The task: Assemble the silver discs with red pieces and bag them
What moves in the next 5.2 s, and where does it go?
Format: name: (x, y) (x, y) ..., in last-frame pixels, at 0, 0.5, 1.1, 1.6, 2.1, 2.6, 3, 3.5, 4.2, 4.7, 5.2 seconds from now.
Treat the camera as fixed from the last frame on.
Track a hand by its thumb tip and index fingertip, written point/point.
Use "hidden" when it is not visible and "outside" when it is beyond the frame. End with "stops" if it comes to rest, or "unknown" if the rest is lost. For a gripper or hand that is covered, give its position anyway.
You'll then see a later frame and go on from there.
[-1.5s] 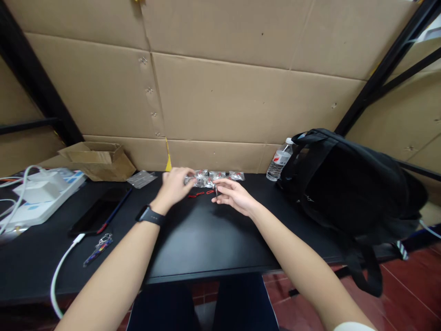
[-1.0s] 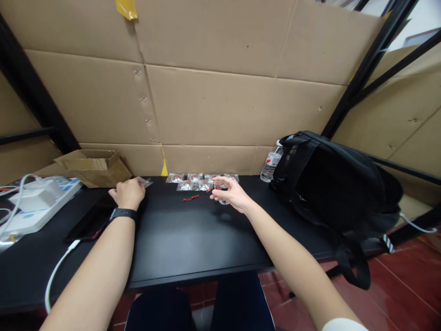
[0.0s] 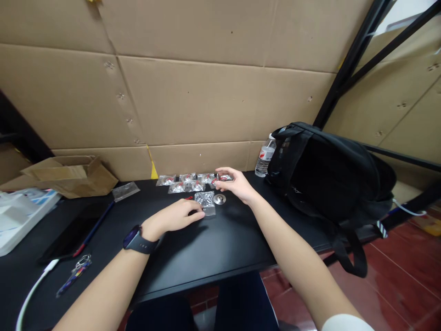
silver disc with red cord: (218, 178) (220, 199) (220, 203) (221, 203) (220, 202) (222, 204) (220, 206) stops
left hand: (205, 216)/(203, 219) (204, 225)/(213, 217) (205, 230)/(216, 219) (205, 231)/(215, 219) (203, 232)/(214, 218) (204, 231)/(213, 216) (202, 232)/(213, 218) stops
right hand: (216, 184)/(215, 172) (218, 213)/(214, 203) (218, 218)/(220, 209) (218, 219)/(221, 211) (217, 215)/(219, 208) (220, 216)/(221, 211) (219, 219)/(219, 211) stops

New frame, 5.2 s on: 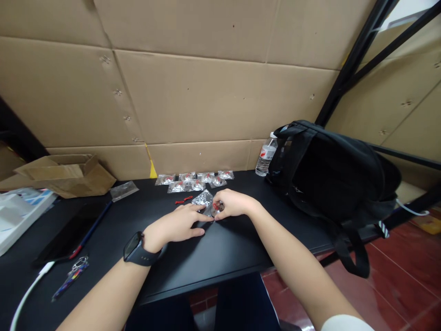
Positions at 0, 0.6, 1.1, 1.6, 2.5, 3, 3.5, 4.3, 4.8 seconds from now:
silver disc with red cord: (218, 206) (217, 204) (222, 204) (222, 205) (220, 206) (215, 207) (215, 205) (217, 203) (214, 198)
left hand: (202, 232)/(215, 220) (202, 233)/(214, 220) (207, 216)/(211, 208) (209, 217)/(208, 206) (210, 219)/(206, 206) (211, 220)/(206, 205) (212, 222)/(207, 204) (208, 215)/(207, 201) (208, 216)/(206, 202)
right hand: (217, 220)/(217, 211) (215, 218)/(216, 210) (222, 216)/(220, 210) (223, 219)/(222, 210) (219, 221)/(221, 212) (213, 222)/(217, 214) (212, 219)/(215, 212) (214, 216)/(219, 209) (213, 207)/(214, 202)

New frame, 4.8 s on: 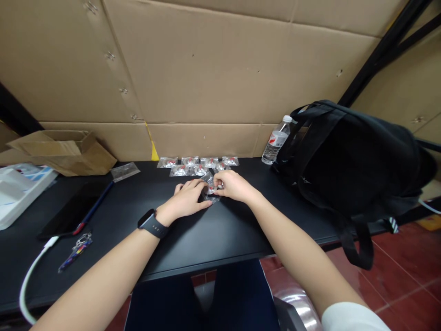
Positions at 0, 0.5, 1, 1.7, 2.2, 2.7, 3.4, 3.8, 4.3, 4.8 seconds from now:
silver disc with red cord: (218, 184) (213, 181) (209, 183) (207, 185) (196, 181) (193, 181) (202, 184) stops
small clear plastic bag: (210, 187) (212, 189) (209, 184) (207, 185) (195, 180) (192, 181) (202, 184) stops
small clear plastic bag: (125, 171) (125, 171) (125, 171) (125, 171) (125, 171) (125, 170) (162, 180) stops
short red cord: (183, 185) (183, 185) (183, 185) (183, 185) (183, 185) (183, 185) (186, 184) (187, 184) (178, 191) (191, 196)
left hand: (212, 201)/(209, 187) (212, 200)/(212, 181) (205, 188)/(206, 188) (201, 191)/(204, 186) (189, 177)/(189, 179) (140, 177)/(142, 171) (191, 188)/(195, 173) (188, 187)/(194, 178) (173, 185)/(182, 185) (189, 192)/(188, 192)
right hand: (217, 193)/(218, 188) (211, 187)/(212, 180) (215, 186)/(215, 185) (215, 189)/(209, 182) (217, 181)/(218, 182) (224, 193)/(220, 181) (226, 192)/(220, 183) (227, 190)/(222, 183) (227, 188)/(223, 181) (223, 189)/(220, 182)

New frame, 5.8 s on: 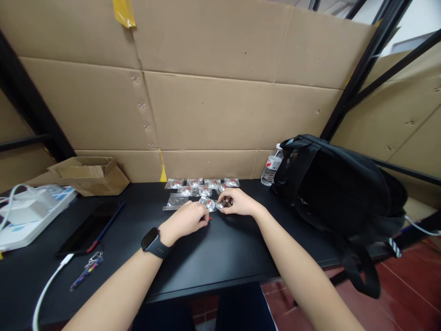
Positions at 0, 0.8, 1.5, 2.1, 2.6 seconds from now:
silver disc: (222, 203) (211, 197) stops
short red cord: (209, 218) (206, 199) hidden hidden hidden
left hand: (205, 221)/(207, 223) (211, 202)/(210, 201) (205, 200)/(208, 203) stops
right hand: (223, 211)/(219, 205) (213, 206)/(211, 192) (209, 204)/(209, 195) (209, 200)/(211, 199) (212, 197)/(211, 201)

